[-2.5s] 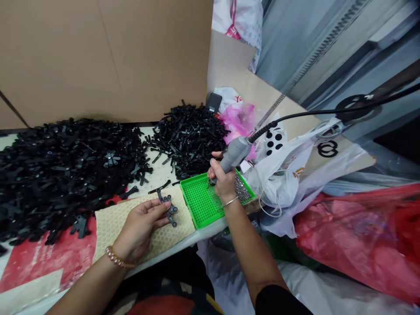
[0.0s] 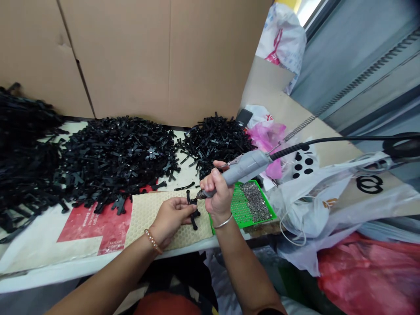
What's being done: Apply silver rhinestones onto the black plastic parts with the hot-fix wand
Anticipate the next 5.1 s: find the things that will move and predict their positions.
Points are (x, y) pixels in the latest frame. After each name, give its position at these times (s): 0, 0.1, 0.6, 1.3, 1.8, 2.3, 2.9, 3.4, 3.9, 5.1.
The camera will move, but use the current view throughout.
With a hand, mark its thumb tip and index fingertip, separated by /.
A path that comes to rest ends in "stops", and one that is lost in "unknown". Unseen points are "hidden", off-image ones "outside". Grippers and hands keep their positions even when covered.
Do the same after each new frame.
gray corded wand tool: (240, 169) (240, 169) (240, 171) (226, 171) (276, 173) (262, 179) (260, 180) (256, 179) (240, 179) (229, 183)
right hand: (215, 170)/(215, 165) (214, 170)/(215, 165) (213, 172)/(215, 166) (199, 176)/(201, 173) (250, 171)/(252, 168) (244, 179)/(246, 175) (241, 179)/(244, 178) (232, 181)/(232, 172) (215, 183)/(216, 178) (203, 191)/(205, 187)

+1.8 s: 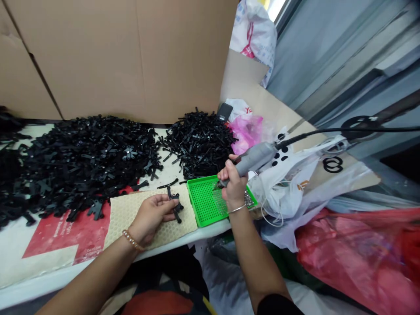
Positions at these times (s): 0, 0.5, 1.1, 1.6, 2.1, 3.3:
gray corded wand tool: (251, 161) (241, 169) (239, 170) (233, 168) (218, 170) (209, 175)
right hand: (226, 162)/(229, 159) (223, 170)/(225, 166) (221, 171)/(224, 169) (207, 172)/(207, 164) (191, 176)/(193, 171) (180, 185)/(183, 180)

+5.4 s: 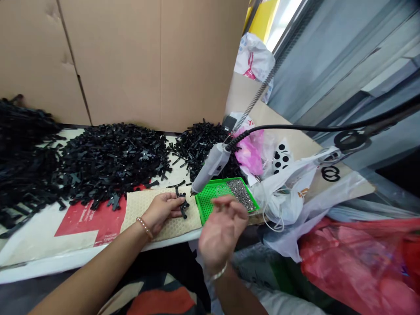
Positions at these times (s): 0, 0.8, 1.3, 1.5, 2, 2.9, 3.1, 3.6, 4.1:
gray corded wand tool: (211, 166) (244, 167) (239, 166) (239, 167) (238, 167) (221, 166) (218, 167) stops

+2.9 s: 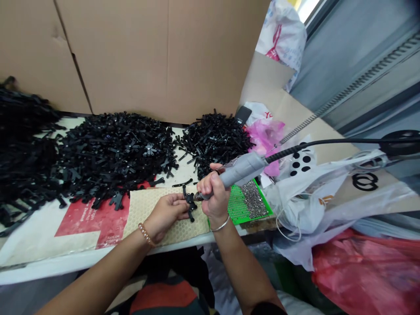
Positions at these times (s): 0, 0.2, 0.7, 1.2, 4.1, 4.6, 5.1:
gray corded wand tool: (238, 171) (234, 172) (234, 171) (232, 174) hidden (228, 146) (228, 146)
left hand: (194, 207)/(193, 200) (194, 206)/(194, 200) (196, 206)/(193, 200) (195, 205)/(194, 200) outside (13, 165)/outside outside

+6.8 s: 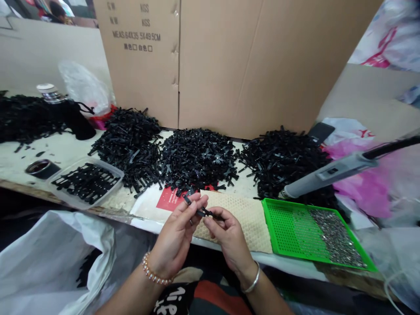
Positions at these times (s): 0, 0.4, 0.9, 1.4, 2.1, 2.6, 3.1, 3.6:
curved black plastic strip: (214, 215) (213, 213) (212, 217) (211, 214) (211, 202) (211, 204) (209, 214) (208, 215)
black plastic strip with knobbed ends: (191, 205) (159, 209) (164, 209) stops
left hand: (196, 202)/(199, 194) (164, 207)/(162, 201) (158, 193)/(157, 195) (151, 189)/(147, 194) (203, 233)/(198, 237) (210, 225)/(209, 220) (211, 222)/(210, 218) (213, 219)/(211, 226)
right hand: (205, 219)/(205, 213) (210, 217)/(207, 211) (207, 219)/(205, 215) (208, 216)/(206, 213) (212, 207)/(206, 205) (216, 215)/(212, 207) (220, 229)/(213, 223) (217, 231)/(211, 225)

